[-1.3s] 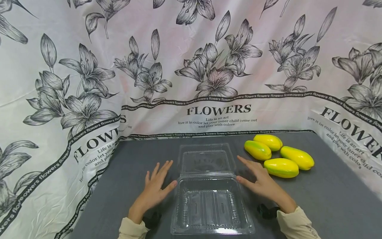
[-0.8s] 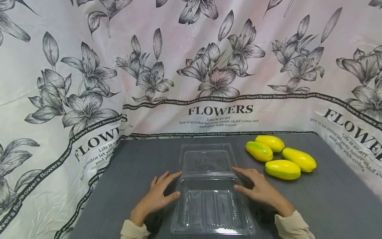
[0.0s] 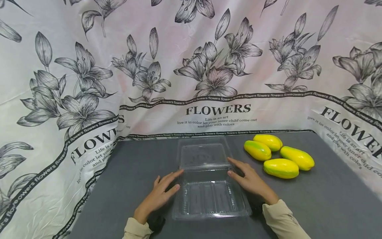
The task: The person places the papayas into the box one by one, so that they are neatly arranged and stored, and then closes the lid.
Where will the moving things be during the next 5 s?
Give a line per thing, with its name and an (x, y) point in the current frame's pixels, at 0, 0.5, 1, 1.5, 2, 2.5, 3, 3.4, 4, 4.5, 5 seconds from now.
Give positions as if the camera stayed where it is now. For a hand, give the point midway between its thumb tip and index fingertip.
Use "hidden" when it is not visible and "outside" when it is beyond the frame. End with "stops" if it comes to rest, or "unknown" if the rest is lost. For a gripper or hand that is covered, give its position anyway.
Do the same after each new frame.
yellow-green papaya: (281, 169) (281, 169) (281, 169) (281, 169) (281, 169) (281, 169) (280, 167) (281, 168) (279, 170) (278, 170) (273, 166)
right hand: (231, 165) (232, 162) (234, 163) (236, 163) (256, 159) (275, 156) (280, 160) (278, 164) (275, 166) (273, 165) (270, 161)

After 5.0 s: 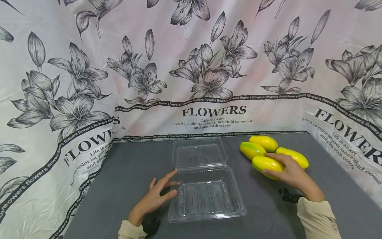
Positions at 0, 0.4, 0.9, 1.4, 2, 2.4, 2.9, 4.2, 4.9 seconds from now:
yellow-green papaya: (269, 167) (265, 164) (258, 164) (251, 165) (248, 164) (244, 165) (240, 167) (213, 175) (202, 178)
right hand: (265, 162) (261, 161) (255, 161) (248, 162) (245, 161) (242, 162) (238, 165) (211, 174) (201, 177)

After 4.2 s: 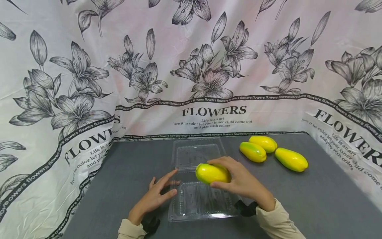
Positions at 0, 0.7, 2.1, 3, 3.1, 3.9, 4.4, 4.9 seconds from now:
yellow-green papaya: (213, 174) (202, 178) (189, 182) stops
right hand: (211, 173) (201, 177) (190, 179) (187, 180) (188, 180) (191, 180) (191, 180) (195, 180)

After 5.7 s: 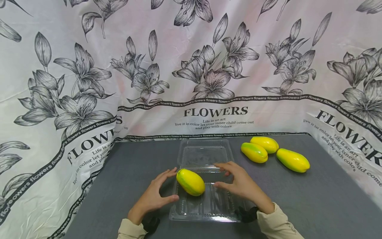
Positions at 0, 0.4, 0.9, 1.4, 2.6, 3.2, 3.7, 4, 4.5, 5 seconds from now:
right hand: (217, 175) (226, 170) (228, 169) (226, 168) (251, 153) (255, 150) stops

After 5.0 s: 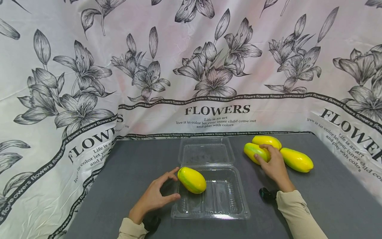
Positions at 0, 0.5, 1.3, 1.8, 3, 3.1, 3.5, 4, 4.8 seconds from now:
yellow-green papaya: (257, 153) (257, 154) (256, 154) (254, 150) (241, 150) (240, 150) (236, 152) (232, 154) (224, 159)
right hand: (260, 150) (259, 151) (257, 150) (256, 147) (245, 146) (243, 147) (239, 149) (235, 151) (228, 156)

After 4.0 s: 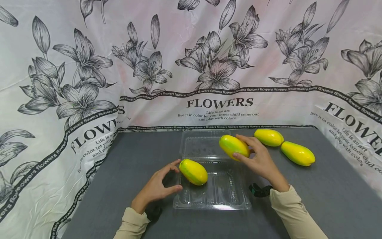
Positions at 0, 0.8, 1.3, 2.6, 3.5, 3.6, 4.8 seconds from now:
yellow-green papaya: (235, 148) (226, 153) (222, 157) (201, 185) (195, 191) stops
right hand: (237, 145) (230, 150) (225, 154) (202, 183) (196, 189) (196, 189) (199, 187)

